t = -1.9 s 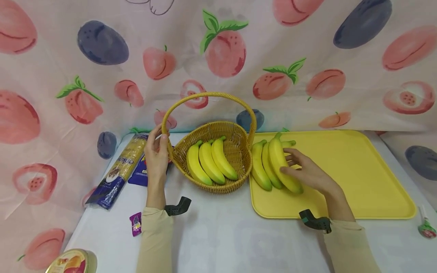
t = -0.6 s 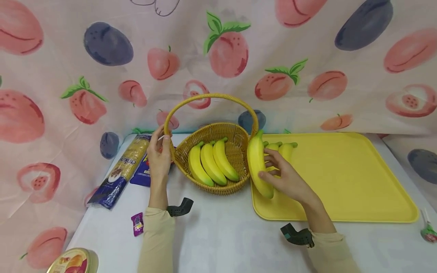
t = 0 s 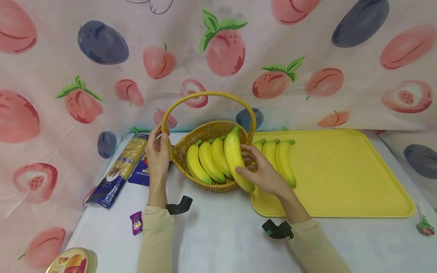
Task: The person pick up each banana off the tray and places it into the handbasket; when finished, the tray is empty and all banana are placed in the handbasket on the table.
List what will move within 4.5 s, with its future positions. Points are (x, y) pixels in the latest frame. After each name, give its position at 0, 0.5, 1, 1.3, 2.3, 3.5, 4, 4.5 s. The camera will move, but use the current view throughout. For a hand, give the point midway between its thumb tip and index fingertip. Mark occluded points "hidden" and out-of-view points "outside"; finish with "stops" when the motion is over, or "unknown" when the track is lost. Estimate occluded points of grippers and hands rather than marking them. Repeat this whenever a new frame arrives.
yellow banana: (235, 160) (215, 157) (197, 156) (194, 162) (189, 164) stops
right hand: (237, 156) (216, 148) (199, 149) (193, 154) (198, 147) (246, 153) (267, 149) (285, 147)

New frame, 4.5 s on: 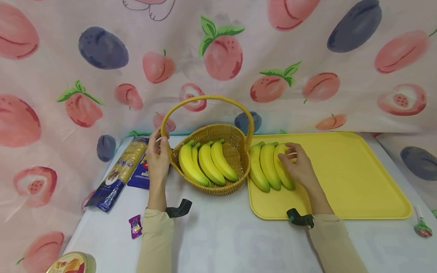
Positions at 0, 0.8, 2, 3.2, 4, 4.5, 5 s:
yellow banana: (281, 166) (281, 166) (281, 162) (266, 159) (251, 159) (238, 160) (223, 156)
right hand: (283, 149) (283, 157) (283, 153) (268, 155) (257, 160) (241, 158) (224, 147)

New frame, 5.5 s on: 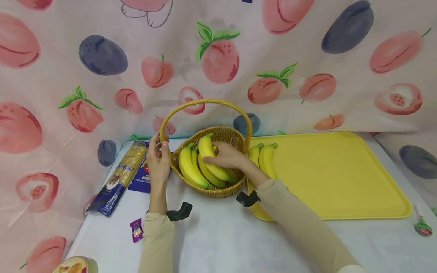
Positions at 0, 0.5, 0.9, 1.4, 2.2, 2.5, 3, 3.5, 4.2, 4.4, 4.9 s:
yellow banana: (209, 159) (204, 161) (200, 164) stops
right hand: (208, 151) (203, 155) (200, 163) (202, 157) (221, 157) (234, 157) (256, 155) (270, 153) (268, 161) stops

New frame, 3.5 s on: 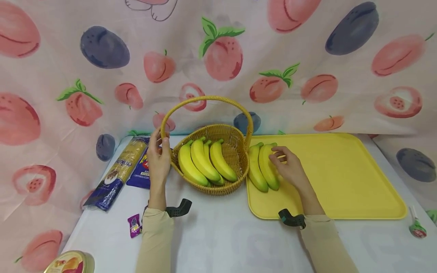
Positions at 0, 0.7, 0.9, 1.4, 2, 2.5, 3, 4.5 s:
yellow banana: (266, 168) (266, 167) (267, 168) (269, 168) (271, 164) (267, 161) (264, 158) (246, 158)
right hand: (271, 153) (268, 160) (269, 161) (271, 160) (272, 159) (269, 158) (266, 158) (249, 161)

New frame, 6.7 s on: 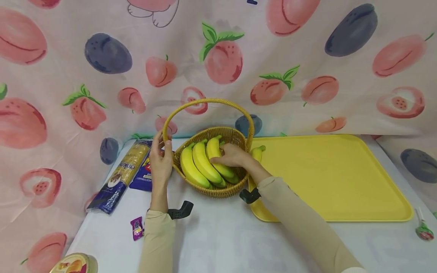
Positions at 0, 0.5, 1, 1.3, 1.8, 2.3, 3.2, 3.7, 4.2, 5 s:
yellow banana: (257, 157) (257, 157) (257, 157) (257, 157) (257, 157) (257, 157) (255, 171) (255, 172) (259, 170) (258, 169)
right hand: (216, 153) (215, 156) (220, 153) (225, 154) (239, 156) (254, 155) (258, 164) (259, 166) (263, 163) (263, 164)

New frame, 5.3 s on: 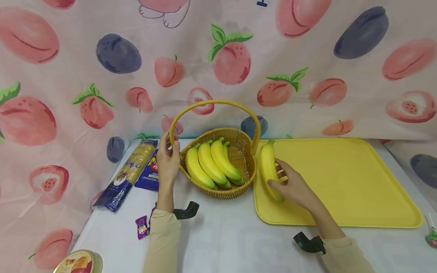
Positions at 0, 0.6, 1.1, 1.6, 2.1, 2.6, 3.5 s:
yellow banana: (268, 171) (262, 180) (252, 173) (240, 158) (233, 151) (231, 153) (231, 156)
right hand: (271, 170) (267, 182) (259, 179) (244, 157) (235, 147) (233, 149) (233, 151)

